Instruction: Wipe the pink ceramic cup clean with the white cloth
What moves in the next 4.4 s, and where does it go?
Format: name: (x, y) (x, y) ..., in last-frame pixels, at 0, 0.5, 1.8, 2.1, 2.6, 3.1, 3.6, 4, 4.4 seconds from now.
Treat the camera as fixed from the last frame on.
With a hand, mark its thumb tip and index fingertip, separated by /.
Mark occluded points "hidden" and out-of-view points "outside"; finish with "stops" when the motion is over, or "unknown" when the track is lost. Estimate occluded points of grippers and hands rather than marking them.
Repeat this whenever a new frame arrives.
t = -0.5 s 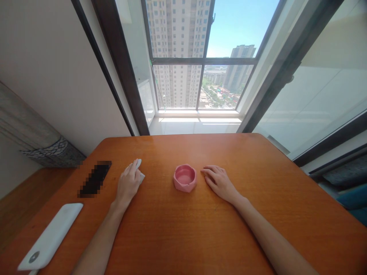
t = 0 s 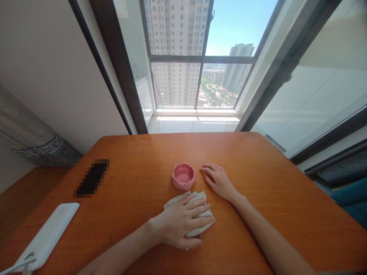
pink ceramic cup: (183, 176) (183, 176) (183, 176) (183, 176) (183, 176) (181, 177) (177, 187) (168, 184) (171, 183)
white cloth: (190, 213) (189, 217) (196, 206) (190, 214) (211, 169) (210, 164) (198, 173) (182, 191) (188, 198)
left hand: (204, 248)/(216, 222) (161, 173)/(159, 181) (180, 199)/(181, 187) (179, 202)/(183, 193) (178, 183)/(173, 170) (187, 190)/(178, 166) (172, 179)/(180, 173) (167, 172)/(182, 173) (176, 190)/(173, 167)
right hand: (206, 175)/(200, 171) (205, 175)/(200, 172) (216, 182)/(203, 182) (204, 217)/(190, 200) (220, 167)/(214, 161) (214, 167)/(211, 160) (198, 179)/(195, 174) (176, 200)/(169, 192) (185, 190)/(186, 204)

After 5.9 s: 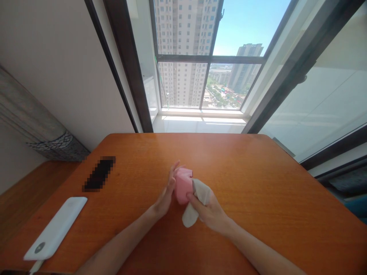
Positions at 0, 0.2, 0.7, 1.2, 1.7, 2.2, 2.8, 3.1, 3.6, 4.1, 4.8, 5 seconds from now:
pink ceramic cup: (183, 186) (189, 190) (184, 195) (186, 191) (183, 190) (183, 194) (189, 195) (184, 195) (185, 195) (182, 195) stops
white cloth: (197, 201) (205, 199) (191, 212) (202, 203) (193, 207) (197, 207) (207, 202) (198, 204) (200, 204) (189, 211) (198, 205) (190, 211)
left hand: (176, 182)/(182, 167) (197, 222)/(187, 180) (180, 178)/(190, 177) (192, 212)/(185, 179) (174, 174)/(187, 171) (181, 198)/(183, 178) (196, 222)/(190, 182) (182, 194)/(184, 177) (182, 202)/(183, 171) (179, 178)/(188, 179) (181, 198)/(185, 180) (178, 179)/(188, 180)
right hand: (188, 195)/(189, 199) (196, 185)/(190, 183) (182, 217)/(187, 218) (193, 192)/(187, 189) (185, 207)/(184, 210) (184, 210)/(183, 204) (195, 188)/(188, 182) (184, 209)/(184, 202) (188, 200)/(186, 193) (184, 215)/(183, 218) (184, 215)/(183, 197) (184, 216)/(185, 219)

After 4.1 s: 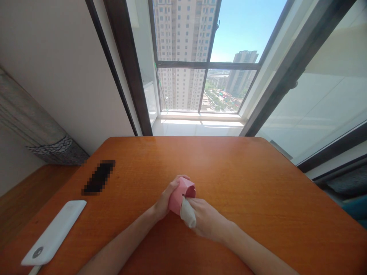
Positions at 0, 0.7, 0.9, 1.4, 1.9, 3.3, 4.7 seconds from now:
pink ceramic cup: (181, 196) (182, 196) (182, 196) (186, 199) (182, 196) (183, 198) (190, 193)
white cloth: (188, 212) (197, 207) (189, 212) (203, 204) (192, 213) (196, 210) (206, 197)
left hand: (179, 180)/(188, 180) (180, 199)/(184, 182) (177, 180)/(188, 181) (194, 222)/(191, 190) (174, 181)/(187, 178) (179, 193)/(184, 181) (191, 220)/(186, 175)
right hand: (183, 217)/(183, 220) (183, 216)/(182, 199) (183, 217)/(185, 221) (192, 197)/(185, 186) (185, 217)/(187, 220) (184, 220)/(184, 211) (193, 193)/(191, 187)

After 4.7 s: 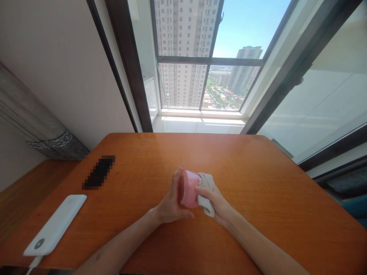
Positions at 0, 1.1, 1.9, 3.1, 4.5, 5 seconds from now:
pink ceramic cup: (190, 189) (187, 192) (190, 197) (194, 196) (192, 190) (187, 202)
white cloth: (206, 193) (231, 181) (205, 186) (209, 184) (209, 181) (193, 193)
left hand: (190, 216)/(186, 172) (180, 193)/(192, 176) (190, 210)/(191, 177) (193, 218)/(193, 178) (187, 198)/(193, 173) (191, 199)/(193, 186)
right hand: (193, 189)/(191, 183) (221, 186)/(222, 174) (197, 187)/(193, 172) (195, 187)/(191, 174) (197, 182)/(191, 168) (197, 190)/(191, 174)

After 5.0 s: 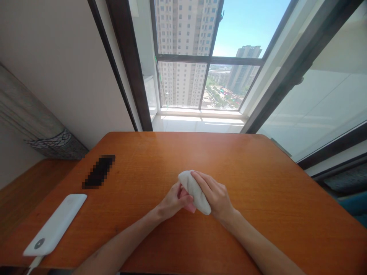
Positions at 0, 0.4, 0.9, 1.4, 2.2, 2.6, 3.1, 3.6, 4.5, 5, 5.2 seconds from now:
pink ceramic cup: (189, 200) (194, 192) (189, 189) (192, 182) (193, 189) (186, 196) (188, 189) hidden hidden (180, 181) (177, 183)
white cloth: (195, 192) (209, 182) (200, 184) (207, 180) (199, 186) (194, 190) (200, 180) (190, 187) (185, 189) (200, 177) (190, 187)
left hand: (193, 197)/(194, 184) (194, 205)/(193, 174) (195, 194)/(195, 181) (188, 192)/(190, 175) (195, 211)/(192, 174) (200, 208)/(197, 185) (196, 200)/(193, 184) (192, 195)/(191, 181) (188, 188)/(185, 182) (179, 182)/(174, 173) (191, 192)/(184, 179)
right hand: (199, 188)/(193, 172) (195, 181)/(191, 168) (199, 185)/(199, 166) (198, 176)/(194, 170) unknown

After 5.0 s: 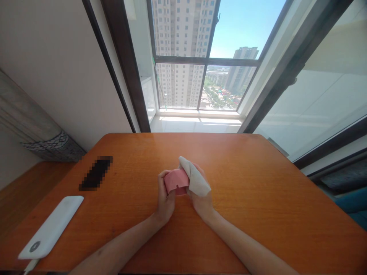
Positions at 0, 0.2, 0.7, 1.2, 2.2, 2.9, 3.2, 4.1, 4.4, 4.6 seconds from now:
pink ceramic cup: (177, 182) (173, 184) (177, 180) (177, 181) (175, 182) (172, 181) (176, 182) (180, 189) (180, 191) (180, 194)
white cloth: (196, 177) (185, 187) (197, 176) (181, 188) (191, 179) (183, 182) (192, 188) (200, 198) (201, 185) (192, 186)
left hand: (176, 183)/(170, 174) (188, 192)/(180, 179) (175, 181)/(170, 174) (186, 187)/(184, 177) (176, 186)/(173, 172) (179, 182)/(176, 175) (175, 181)/(174, 175) (179, 180)/(179, 167) (176, 176)/(183, 167) (179, 180)/(183, 168)
right hand: (189, 180)/(192, 164) (191, 183)/(184, 172) (188, 179)/(195, 163) (187, 185)/(180, 173) (187, 182)/(191, 167) (176, 196)/(181, 172) (187, 187)/(184, 174) (198, 200)/(191, 182) (204, 178)/(192, 170) (191, 173)/(180, 173)

